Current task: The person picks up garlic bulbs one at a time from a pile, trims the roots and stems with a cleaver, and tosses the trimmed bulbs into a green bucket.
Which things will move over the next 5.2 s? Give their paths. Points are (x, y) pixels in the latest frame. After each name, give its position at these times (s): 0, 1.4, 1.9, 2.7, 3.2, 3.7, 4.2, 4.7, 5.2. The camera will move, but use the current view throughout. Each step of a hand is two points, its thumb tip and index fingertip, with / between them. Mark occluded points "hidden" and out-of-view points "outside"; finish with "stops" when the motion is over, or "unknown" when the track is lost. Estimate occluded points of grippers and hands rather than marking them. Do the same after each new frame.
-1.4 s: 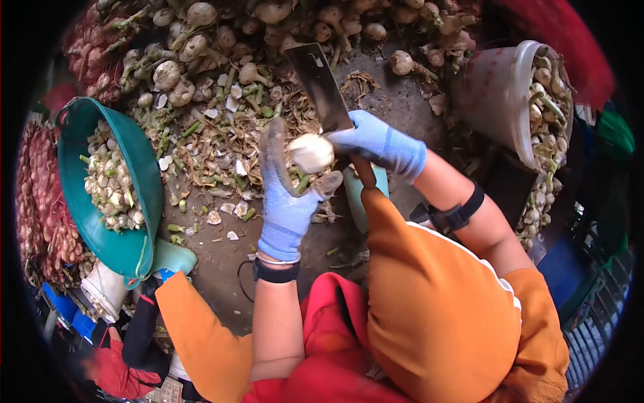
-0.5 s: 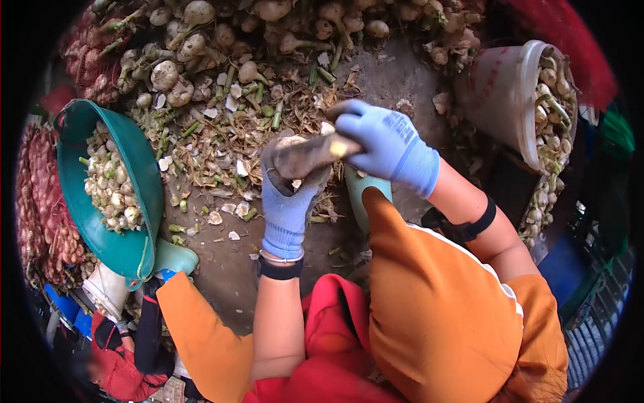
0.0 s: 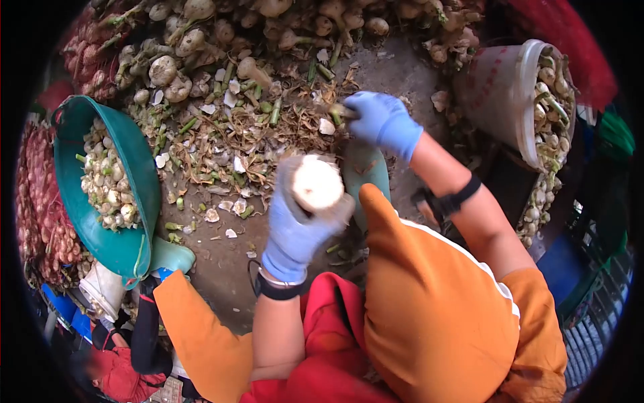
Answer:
cleaver: (327, 109) (278, 188) (311, 110) (304, 73) (271, 200) (321, 79) (291, 92) (285, 100) (291, 122)
garlic bulb: hidden (275, 165) (255, 158) hidden hidden hidden hidden hidden hidden
garlic bulb: hidden (337, 37) (337, 37) (326, 63) (269, 161) (275, 187) (108, 223) hidden hidden
garlic bulb: hidden (289, 56) (289, 56) (289, 56) (289, 56) (289, 56) (289, 56) (260, 151) (260, 179)
left hand: (343, 196)/(311, 158) (307, 175)/(272, 155) (276, 166)/(248, 140) (226, 155)/(249, 133) (287, 171)/(269, 149) (308, 192)/(263, 151) (119, 237)/(129, 193) (277, 160)/(252, 134) (288, 176)/(257, 157)
right hand: (348, 130)/(346, 121) (326, 164)/(321, 145) (332, 145)/(334, 141) (325, 106)/(327, 94) (321, 170)/(312, 152) (327, 122)/(330, 123) (321, 100)/(318, 86) (307, 145)/(309, 132) (317, 124)/(317, 114)

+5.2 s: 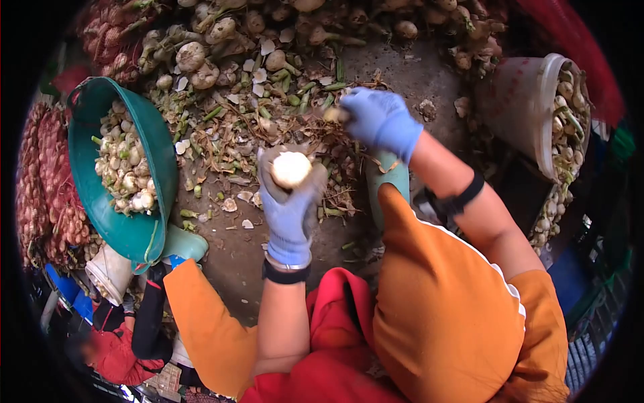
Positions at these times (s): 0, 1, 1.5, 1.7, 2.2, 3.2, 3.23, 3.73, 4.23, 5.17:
cleaver: (320, 117) (311, 128) (306, 135) (290, 186) (281, 133) (269, 188) (269, 188) (274, 89) (208, 138) (264, 184)
garlic bulb with long green stem: hidden hidden (288, 152) (290, 152) (276, 162) (265, 157) (266, 156) (266, 157) (198, 177) hidden
left hand: (321, 169)/(288, 148) (145, 184)/(166, 143) (315, 159)/(282, 134) (317, 167)/(284, 138) (290, 163)/(269, 144) (299, 165)/(259, 142) (298, 165)/(259, 143) (289, 160)/(262, 141) (190, 170)/(182, 162) (288, 166)/(262, 143)
right hand: (346, 120)/(346, 111) (320, 65)/(319, 50) (335, 143)/(335, 123) (334, 159)/(329, 142) (307, 146)/(303, 128) (314, 159)/(308, 143) (315, 157)/(308, 140) (288, 147)/(290, 141) (243, 137)/(244, 123) (310, 155)/(307, 137)

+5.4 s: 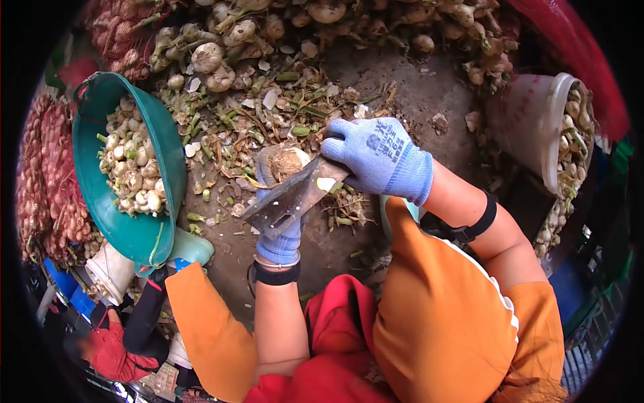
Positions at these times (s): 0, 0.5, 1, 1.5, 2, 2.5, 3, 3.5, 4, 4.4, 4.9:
cleaver: (290, 196) (329, 85) (287, 70) (276, 62) (273, 74) (285, 196) (331, 98) (311, 134) (333, 36) (363, 44) (301, 178)
garlic bulb: (289, 163) (308, 166) (113, 206) hidden hidden hidden hidden hidden hidden hidden hidden
large garlic bulb: hidden hidden hidden hidden (294, 54) (284, 161) (301, 195) (289, 187) hidden hidden hidden
left hand: (293, 177)/(280, 152) (340, 181)/(297, 141) (137, 212)/(152, 169) (252, 159)/(270, 143) (277, 150)/(292, 137) (314, 179)/(269, 142) (319, 207)/(278, 159) (279, 176)/(268, 157) (216, 160)/(240, 131) (291, 149)/(295, 132) (323, 177)/(300, 151)
right hand: (341, 172)/(331, 150) (343, 128)/(341, 125) (320, 76)/(321, 68) (310, 71)/(311, 58) (301, 109)/(304, 97) (337, 168)/(327, 147) (346, 123)/(346, 118) (358, 141)/(360, 131) (369, 42)/(370, 29) (359, 73)/(357, 67) (347, 157)/(343, 137)

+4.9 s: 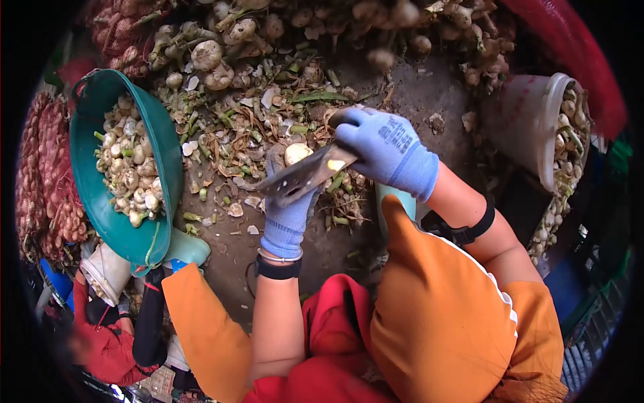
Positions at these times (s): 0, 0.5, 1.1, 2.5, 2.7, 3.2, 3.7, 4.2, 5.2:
cleaver: (300, 175) (295, 172) (294, 62) (303, 40) (302, 36) (320, 106) (355, 103) (377, 103) (362, 132)
small garlic bulb: (298, 154) (287, 158) (284, 171) hidden (283, 121) (331, 169) (602, 200) hidden hidden
small garlic bulb: hidden hidden hidden (296, 89) (289, 91) (434, 103) (613, 190) hidden hidden
garlic bulb: hidden (381, 118) (381, 118) (381, 118) (381, 118) (381, 118) (381, 118) (381, 118) (344, 197)
left hand: (321, 175)/(299, 149) (298, 169)/(279, 153) (276, 159)/(282, 152) (301, 86)/(297, 81) (270, 84)/(292, 88) (314, 135)/(329, 133) (576, 180)/(594, 148) (360, 189)/(350, 171) (383, 215)/(354, 179)
right hand: (346, 154)/(342, 135) (341, 163)/(338, 142) (337, 56)/(332, 48) (348, 48)/(347, 36) (341, 52)/(340, 46) (347, 151)/(342, 130) (444, 133)/(439, 119) (407, 115)/(410, 100) (393, 147)/(393, 134)

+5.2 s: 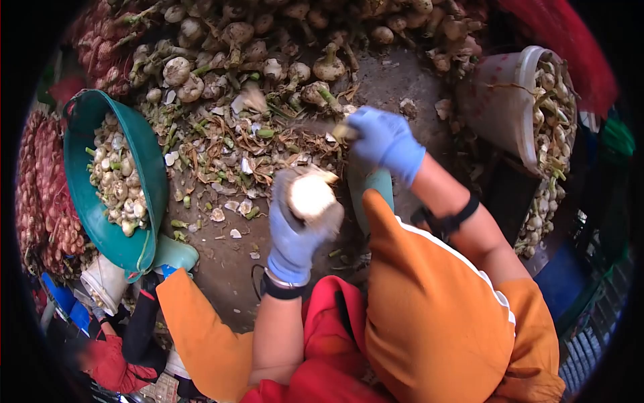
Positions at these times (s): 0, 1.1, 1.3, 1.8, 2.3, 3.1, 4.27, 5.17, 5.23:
cleaver: (320, 128) (299, 148) (283, 197) (333, 107) (277, 121) (260, 215) (270, 141) (275, 96) (263, 138)
garlic bulb: (349, 111) (271, 162) (282, 167) (314, 202) (122, 219) hidden hidden hidden hidden
garlic bulb: (316, 94) (316, 94) (316, 94) (316, 94) (316, 94) (266, 177) hidden hidden hidden
garlic bulb: (328, 68) (328, 68) (328, 68) (328, 68) (328, 68) (328, 68) (270, 162) (283, 174) (274, 181)
left hand: (340, 209)/(311, 174) (301, 176)/(286, 157) (307, 187)/(274, 162) (332, 212)/(291, 171) (136, 235)/(143, 197) (281, 195)/(248, 172) (281, 169)/(269, 148) (291, 191)/(256, 159) (276, 194)/(258, 166)
right hand: (353, 140)/(353, 127) (323, 187)/(325, 171) (325, 173)/(319, 154) (332, 130)/(334, 121) (310, 145)/(306, 130) (302, 180)/(294, 163) (302, 183)/(307, 172) (289, 155)/(291, 152) (285, 170)/(288, 158)

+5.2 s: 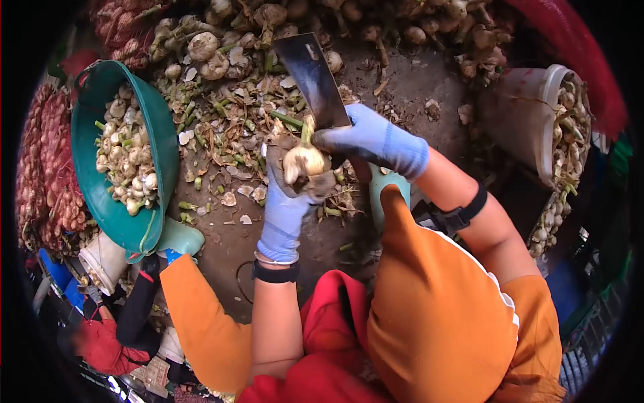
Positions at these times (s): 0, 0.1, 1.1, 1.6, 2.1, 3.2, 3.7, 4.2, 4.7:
cleaver: (312, 81) (297, 122) (287, 186) (334, 97) (294, 93) (277, 198) (309, 122) (304, 116) (240, 124)
garlic bulb: (333, 61) (333, 61) (286, 156) (314, 180) (227, 167) hidden hidden hidden hidden
garlic bulb: hidden hidden (319, 44) (319, 44) (319, 44) (279, 157) (294, 179) (252, 168) hidden
left hand: (318, 179)/(283, 143) (304, 181)/(284, 151) (311, 169)/(275, 146) (340, 182)/(300, 145) (218, 160)/(230, 150) (302, 174)/(269, 141) (311, 186)/(280, 153) (234, 170)/(228, 142) (246, 148)/(259, 134)
right hand: (321, 141)/(322, 139) (318, 156)/(320, 145) (331, 159)/(329, 145) (343, 121)/(343, 115) (311, 132)/(314, 123) (321, 168)/(315, 148) (344, 131)/(343, 119) (336, 133)/(333, 119) (274, 120)/(274, 106)

